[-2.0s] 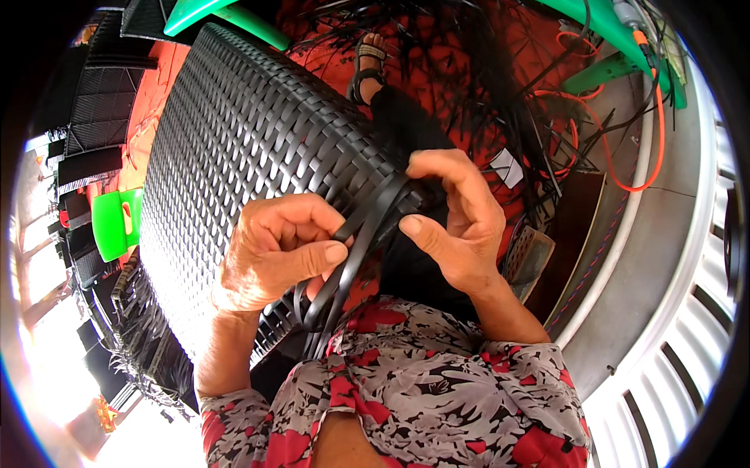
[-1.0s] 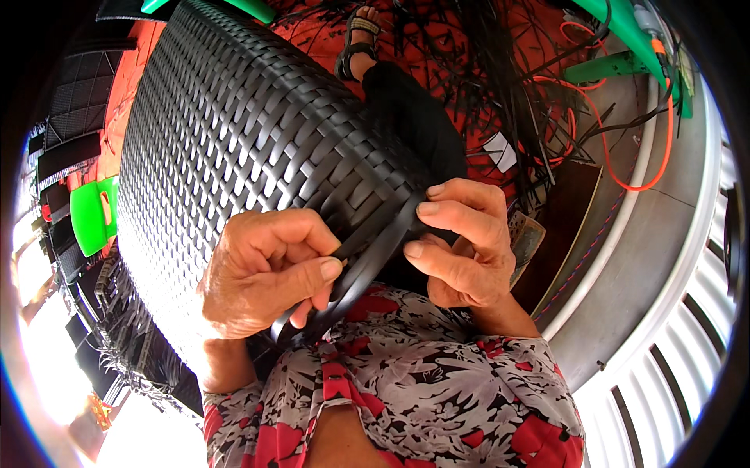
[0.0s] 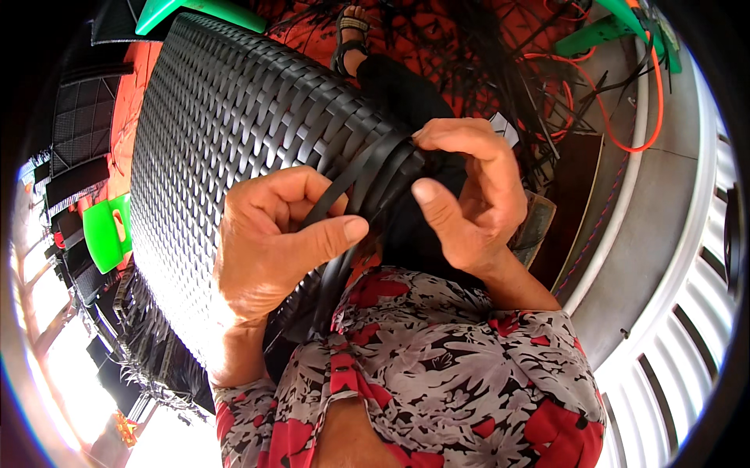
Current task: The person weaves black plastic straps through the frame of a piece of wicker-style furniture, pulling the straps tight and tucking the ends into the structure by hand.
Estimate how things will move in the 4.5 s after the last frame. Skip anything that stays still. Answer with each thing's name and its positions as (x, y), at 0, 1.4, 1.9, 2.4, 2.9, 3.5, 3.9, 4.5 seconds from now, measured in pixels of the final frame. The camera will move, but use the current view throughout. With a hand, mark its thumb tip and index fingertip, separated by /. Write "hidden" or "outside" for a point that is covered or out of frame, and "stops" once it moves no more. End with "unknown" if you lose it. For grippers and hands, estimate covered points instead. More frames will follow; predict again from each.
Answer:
bunch of black plastic weaving straps: (352, 193) (342, 223) (337, 202) (342, 231) (328, 254) (357, 292) (337, 290) (331, 257)
left hand: (363, 226)/(341, 213) (345, 205)/(316, 225) (359, 224)/(314, 239) (331, 211)/(314, 218) (331, 205)/(318, 207) (340, 263)/(323, 218) (326, 274)/(297, 197) (305, 271)/(307, 237)
right hand: (415, 177)/(429, 144) (405, 163)/(424, 144) (402, 163)/(420, 142) (399, 163)/(412, 137) (379, 238)/(342, 240) (370, 264)/(363, 261) (373, 252)/(357, 256) (366, 254)/(350, 252)

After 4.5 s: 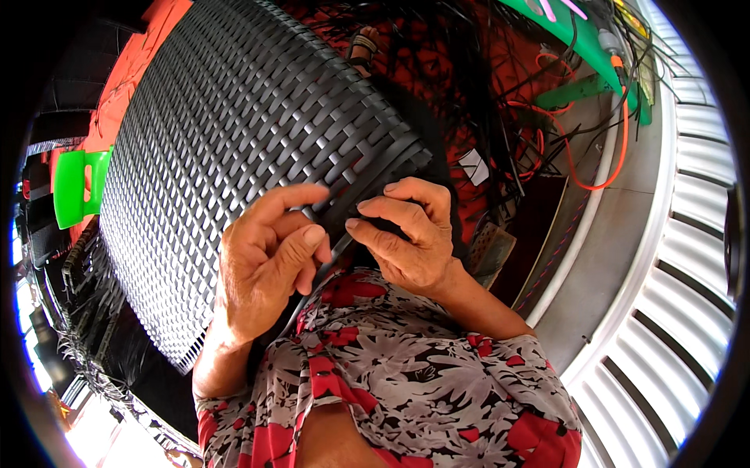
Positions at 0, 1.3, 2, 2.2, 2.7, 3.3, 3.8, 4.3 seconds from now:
bunch of black plastic weaving straps: (337, 222) (356, 210) (372, 204) (369, 208) (373, 205) (371, 207) (371, 203) (363, 209)
left hand: (317, 224)/(320, 197) (399, 164)/(383, 185) (383, 155)/(369, 176) (377, 162)/(362, 181) (367, 186)/(357, 189) (363, 178)/(355, 185) stops
right hand: (364, 231)/(357, 220) (393, 194)/(416, 160) (392, 197)/(414, 173) (389, 202)/(400, 177) (386, 206)/(396, 181) (384, 201)/(425, 164) (382, 203)/(405, 174) (381, 206)/(392, 180)

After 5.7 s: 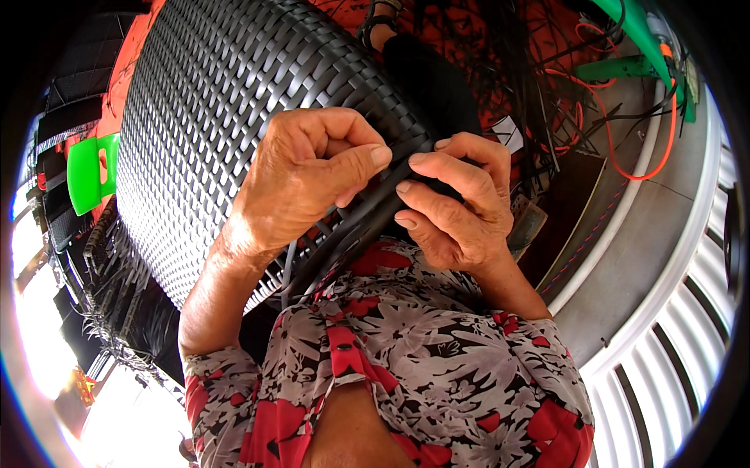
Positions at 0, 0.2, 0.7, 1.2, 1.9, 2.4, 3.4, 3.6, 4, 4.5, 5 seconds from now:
bunch of black plastic weaving straps: (363, 213) (363, 212) (366, 213) (365, 214) (355, 213) (350, 218) (332, 212) (331, 209) (328, 215) (339, 210) (343, 210)
left hand: (386, 149)/(380, 167) (397, 160)/(379, 163) (391, 165)/(375, 167) (392, 162)/(378, 165) (397, 158)/(378, 154) (402, 156)/(379, 147) (389, 150)/(370, 149) (384, 149)/(370, 148) (395, 152)/(372, 154) (388, 162)/(372, 156) (387, 167)/(373, 158)
right hand: (393, 214)/(405, 186) (398, 207)/(411, 187) (445, 183)/(473, 153) (401, 200)/(429, 154) (427, 177)/(422, 153) (438, 171)/(428, 150) (423, 126)/(424, 117) (424, 129)/(415, 111) (408, 159)/(404, 143) (462, 155)/(445, 139) (445, 170)/(411, 157)

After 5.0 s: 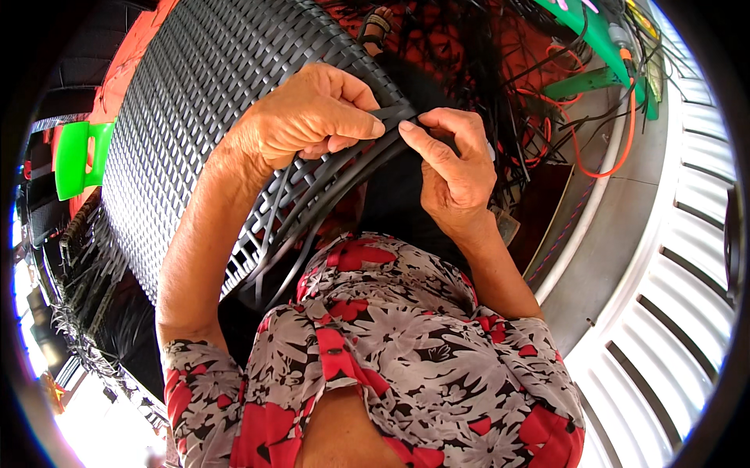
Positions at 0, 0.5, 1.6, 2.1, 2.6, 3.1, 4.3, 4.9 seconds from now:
bunch of black plastic weaving straps: (340, 173) (336, 178) (333, 172) (206, 159) (87, 119) (284, 217) (372, 169) (325, 199)
left hand: (384, 130)/(370, 127) (384, 134)/(371, 123) (318, 202)/(306, 146) (181, 265)/(173, 233) (60, 197)/(59, 182) (146, 355)/(141, 345) (360, 181)/(354, 186) (323, 145)/(321, 169)
right hand: (429, 148)/(405, 124) (425, 158)/(399, 128) (383, 210)/(360, 173) (311, 117)/(315, 74) (332, 30)/(327, 25) (439, 93)/(424, 70) (396, 170)/(405, 163) (363, 171)/(379, 112)

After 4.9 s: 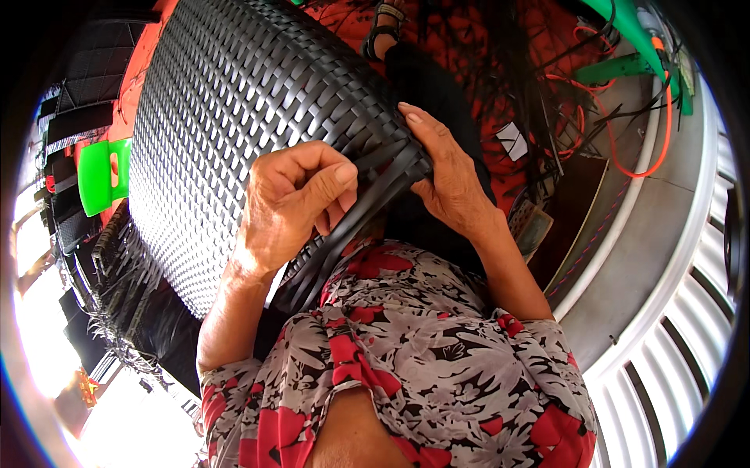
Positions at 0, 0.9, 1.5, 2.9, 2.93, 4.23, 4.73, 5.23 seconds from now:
bunch of black plastic weaving straps: (357, 213) (374, 183) (350, 204) (284, 135) (298, 133) (429, 126) (400, 233) (377, 252)
left hand: (352, 161)/(353, 182) (405, 126)/(401, 116) (351, 174)/(350, 132) (265, 155)/(259, 148) (272, 164)/(265, 155) (372, 229)/(336, 124) (380, 214)/(439, 134) (383, 214)/(398, 150)
right hand: (395, 177)/(409, 118) (438, 101)/(450, 69) (487, 80)/(473, 39) (302, 120)/(308, 86) (324, 104)/(340, 79) (528, 157)/(522, 102) (438, 219)/(415, 167) (389, 271)/(403, 208)

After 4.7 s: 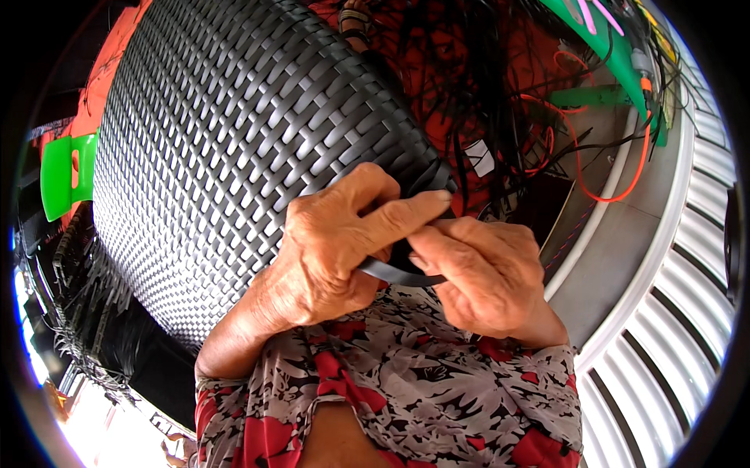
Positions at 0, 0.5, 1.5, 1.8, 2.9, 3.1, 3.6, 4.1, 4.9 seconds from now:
bunch of black plastic weaving straps: (398, 274) (378, 291) (389, 283) (396, 262) (337, 243) (437, 174) (420, 192) (396, 223) (390, 209)
left hand: (371, 250)/(437, 189) (375, 251)/(397, 199) (387, 441)/(333, 415) (355, 368)/(365, 263) (368, 294)/(360, 287) (355, 257)/(323, 228) (420, 266)/(430, 225) (346, 234)/(377, 243) (289, 207)/(298, 186)
right hand: (427, 258)/(419, 223) (387, 304)/(401, 253) (478, 292)/(450, 277) (477, 226)/(444, 217) (407, 276)/(401, 269) (505, 225)/(498, 203) (433, 153)/(436, 153) (451, 151)/(460, 154) (437, 139)/(439, 129)

